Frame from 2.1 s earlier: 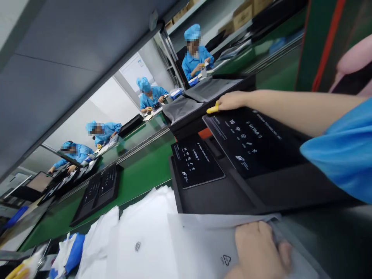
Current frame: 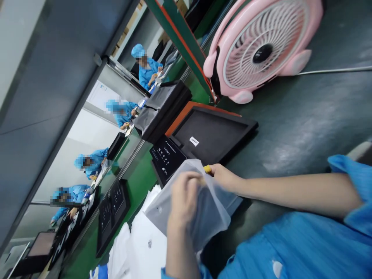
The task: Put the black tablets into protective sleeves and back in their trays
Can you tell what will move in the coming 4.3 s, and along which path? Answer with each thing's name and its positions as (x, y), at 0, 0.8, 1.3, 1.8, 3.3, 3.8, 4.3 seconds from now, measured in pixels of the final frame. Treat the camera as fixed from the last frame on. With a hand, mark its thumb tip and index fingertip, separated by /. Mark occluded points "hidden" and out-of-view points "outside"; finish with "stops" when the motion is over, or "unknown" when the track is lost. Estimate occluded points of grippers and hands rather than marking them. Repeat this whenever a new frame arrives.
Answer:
black tablet: (195, 203) (185, 148) (209, 132) stops
translucent protective sleeve: (189, 203) (184, 148) (209, 131) stops
black tablet: (167, 157) (167, 157) (167, 157) (166, 160) (167, 137) (207, 155) (209, 189)
translucent protective sleeve: (148, 244) (148, 244) (148, 244) (148, 244) hidden (189, 240) (189, 245)
left hand: (190, 177)/(193, 177) (168, 152)/(169, 153) (179, 162)/(171, 154) (162, 208)/(162, 207) unknown
right hand: (196, 184)/(202, 183) (180, 108)/(171, 103) (206, 182)/(200, 184) (169, 162)/(165, 158) (171, 123)/(175, 119) (229, 146)/(232, 135) (229, 186)/(227, 173)

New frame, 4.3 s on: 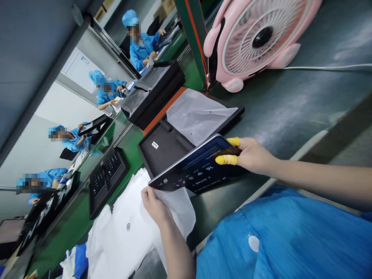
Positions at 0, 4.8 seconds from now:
black tray: (108, 180) (123, 154)
black tablet: (114, 167) (129, 143)
black tablet: (99, 183) (116, 160)
left hand: (150, 182)/(150, 180) (137, 154)/(137, 156)
right hand: (216, 163)/(214, 153) (197, 173)/(200, 167)

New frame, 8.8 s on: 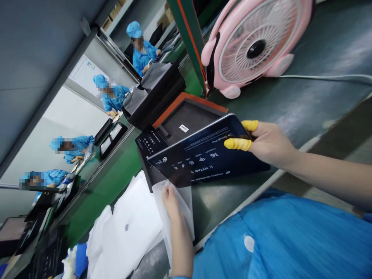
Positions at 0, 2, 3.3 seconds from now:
black tablet: (206, 153) (189, 176) (191, 125)
translucent protective sleeve: (174, 217) (189, 176) (191, 124)
left hand: (171, 186)/(173, 191) (167, 164)/(162, 161) (168, 139)/(163, 135)
right hand: (226, 146)/(226, 138) (190, 160)/(190, 155) (199, 163)/(199, 166)

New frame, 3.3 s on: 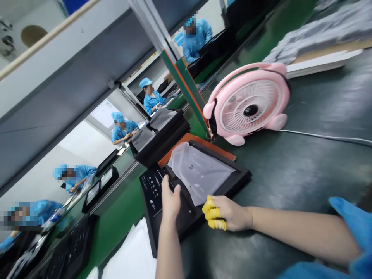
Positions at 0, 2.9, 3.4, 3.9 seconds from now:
black tablet: (154, 188) hidden hidden outside
translucent protective sleeve: (134, 256) hidden outside outside

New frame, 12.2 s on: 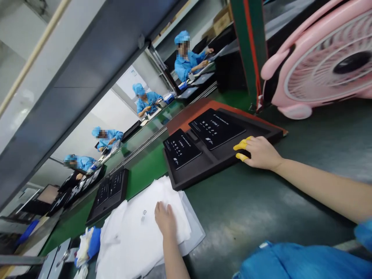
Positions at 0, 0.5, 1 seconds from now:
translucent protective sleeve: (151, 219) (167, 216) (195, 211)

